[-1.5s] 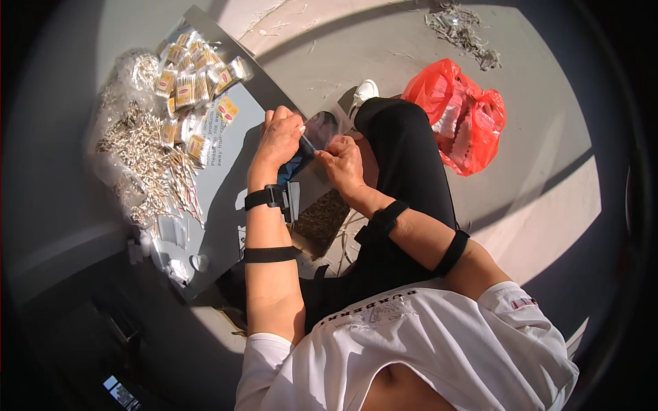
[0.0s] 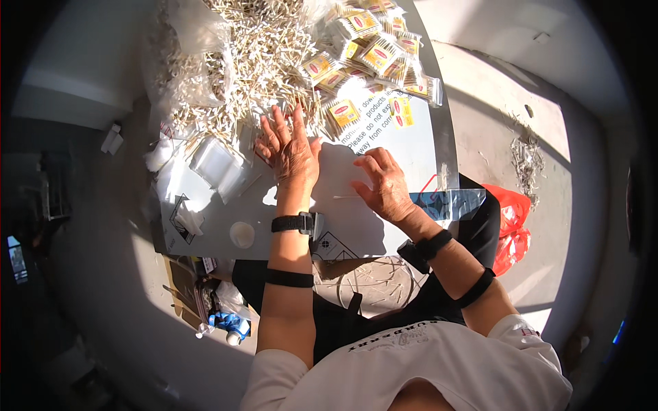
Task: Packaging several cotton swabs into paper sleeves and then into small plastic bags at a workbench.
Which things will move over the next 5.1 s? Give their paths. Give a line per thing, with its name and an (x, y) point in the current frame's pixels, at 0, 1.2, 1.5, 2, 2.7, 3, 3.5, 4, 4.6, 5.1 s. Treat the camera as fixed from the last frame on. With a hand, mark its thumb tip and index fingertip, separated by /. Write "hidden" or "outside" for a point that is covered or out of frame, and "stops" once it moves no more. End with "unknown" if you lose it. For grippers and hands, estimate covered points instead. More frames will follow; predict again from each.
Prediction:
heap of loose cotton swabs: (252, 62) (260, 49) (254, 59) (245, 67) (248, 76) (244, 64) (243, 83) (243, 63) (240, 61) (230, 66)
large clear plastic bag: (190, 36) (190, 36) outside outside outside outside outside outside outside outside
left hand: (318, 141)/(298, 107) (269, 66)/(251, 31) (232, 44)/(225, 26) (221, 29)/(212, 29) (215, 29)/(210, 23) (212, 16)/(207, 14) (206, 62)/(194, 64) (223, 35)/(215, 23) (204, 26)/(191, 14) (183, 41)/(176, 51)
right hand: (356, 185)/(358, 165) (333, 116)/(322, 88) (331, 113)/(321, 87) (331, 114)/(322, 87) (329, 116)/(318, 88) (333, 115)/(322, 88) (333, 116)/(324, 89) unknown

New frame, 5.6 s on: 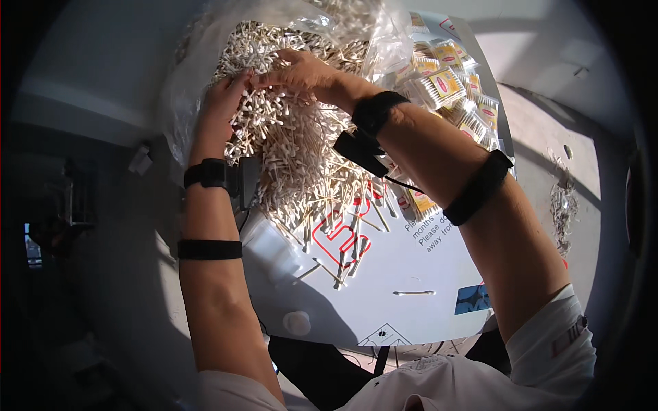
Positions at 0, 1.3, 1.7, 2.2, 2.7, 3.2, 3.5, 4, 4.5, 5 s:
heap of loose cotton swabs: (288, 118) (256, 116) (267, 101) (287, 128) (298, 132) (347, 178) (356, 161) (343, 169) (360, 312) (360, 312)
large clear plastic bag: (247, 15) (201, 41) (197, 28) (198, 94) (200, 85) (213, 104) stops
left hand: (250, 71)/(243, 81) (234, 77)/(231, 81) (214, 51)/(215, 52) (223, 54)/(233, 55) (235, 67)/(237, 71) (288, 107)/(285, 103) (351, 153)/(301, 124) (297, 103)/(267, 85) (309, 323)/(303, 307) (365, 279)/(359, 257)
right hand: (253, 86)/(275, 54) (322, 46)/(306, 45) (351, 2)/(316, 8) (287, 26)/(268, 26) (266, 76)/(275, 56) (327, 145)/(327, 98) (332, 164)/(344, 141) (351, 168)/(348, 153) (364, 325)/(362, 305) (397, 268)/(400, 241)

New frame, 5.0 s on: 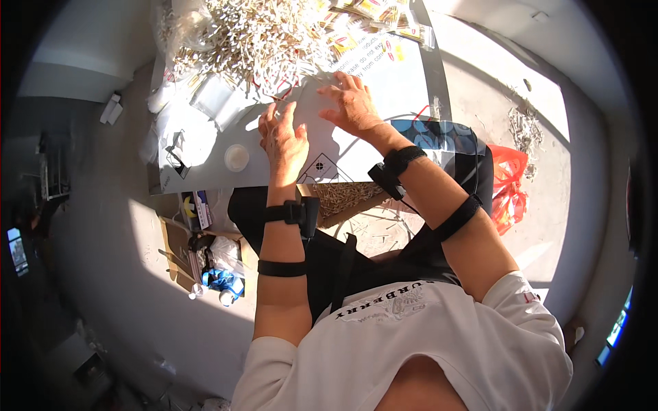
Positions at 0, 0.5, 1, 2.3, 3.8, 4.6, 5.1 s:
heap of loose cotton swabs: (257, 39) (254, 13) (263, 23) (266, 30) stops
small bunch of cotton swabs: hidden hidden hidden (345, 139) (350, 130) (352, 129) (359, 130)
left hand: (299, 128)/(291, 105) (289, 58)/(294, 33) (292, 96)/(298, 77) (310, 130)/(312, 125) (339, 143)/(334, 110) (360, 143)/(344, 107) (358, 151)/(344, 117)
right hand: (327, 115)/(325, 87) (388, 147)/(383, 120) (396, 116)/(399, 97) (369, 145)/(370, 136) (371, 118)/(367, 111) (374, 178)/(378, 173) (372, 141)/(375, 124)

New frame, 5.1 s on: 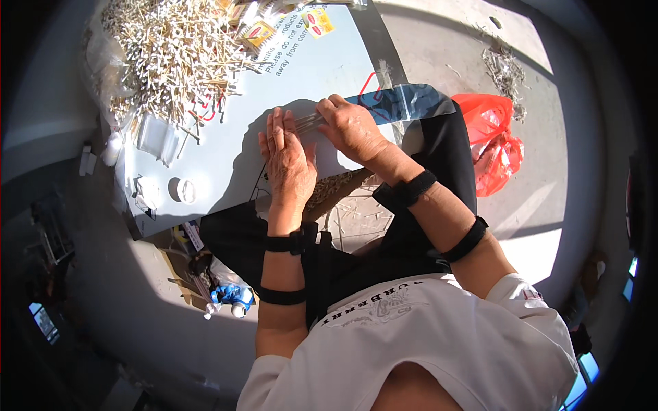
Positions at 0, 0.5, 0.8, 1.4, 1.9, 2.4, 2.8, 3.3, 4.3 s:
right hand: (325, 129)/(323, 110) (322, 129)/(322, 109) (323, 130)/(321, 113) (324, 131)/(322, 124) (322, 133)/(322, 123) (322, 134)/(321, 116) stops

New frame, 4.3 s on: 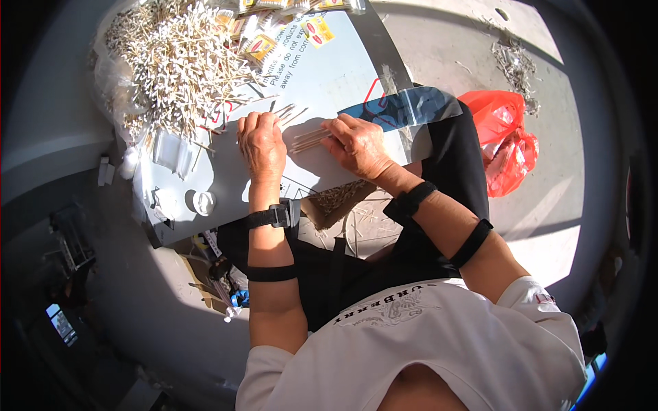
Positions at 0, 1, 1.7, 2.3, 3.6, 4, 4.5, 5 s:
left hand: (274, 125)/(276, 118) (265, 133)/(249, 117) (297, 120)/(281, 98) (273, 129)/(260, 109) (331, 156)/(298, 121) stops
right hand: (327, 141)/(327, 126) (339, 118)/(336, 98) (327, 99)/(321, 82) (315, 113)/(311, 94) (335, 147)/(337, 139) (332, 132)/(328, 122) (325, 129)/(325, 119) (268, 95)/(276, 87)

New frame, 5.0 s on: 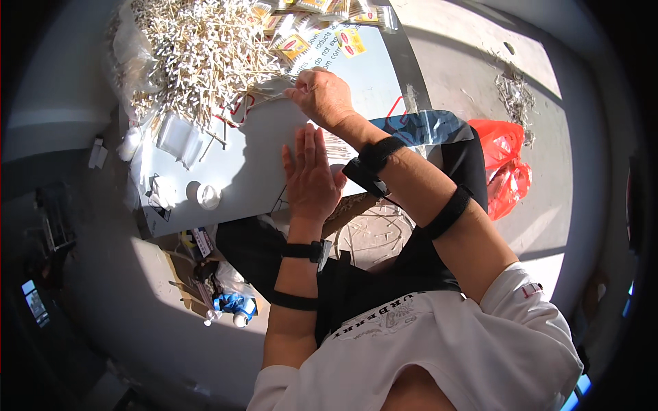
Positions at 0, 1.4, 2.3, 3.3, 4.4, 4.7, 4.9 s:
small bunch of cotton swabs: (334, 147) (337, 143) (327, 147) (340, 146) (344, 138) (342, 139) (334, 141)
left hand: (345, 167)/(316, 130) (352, 165)/(319, 128) (320, 148)/(302, 122) (346, 162)/(329, 123) (355, 159)/(326, 121) (341, 148)/(314, 117) (312, 130)/(289, 108)
right hand: (291, 95)/(299, 89) (327, 106)/(326, 101) (357, 113)/(350, 100) (349, 166)/(339, 133) (358, 143)/(356, 123) (368, 126)/(364, 107) (362, 119)/(356, 102)

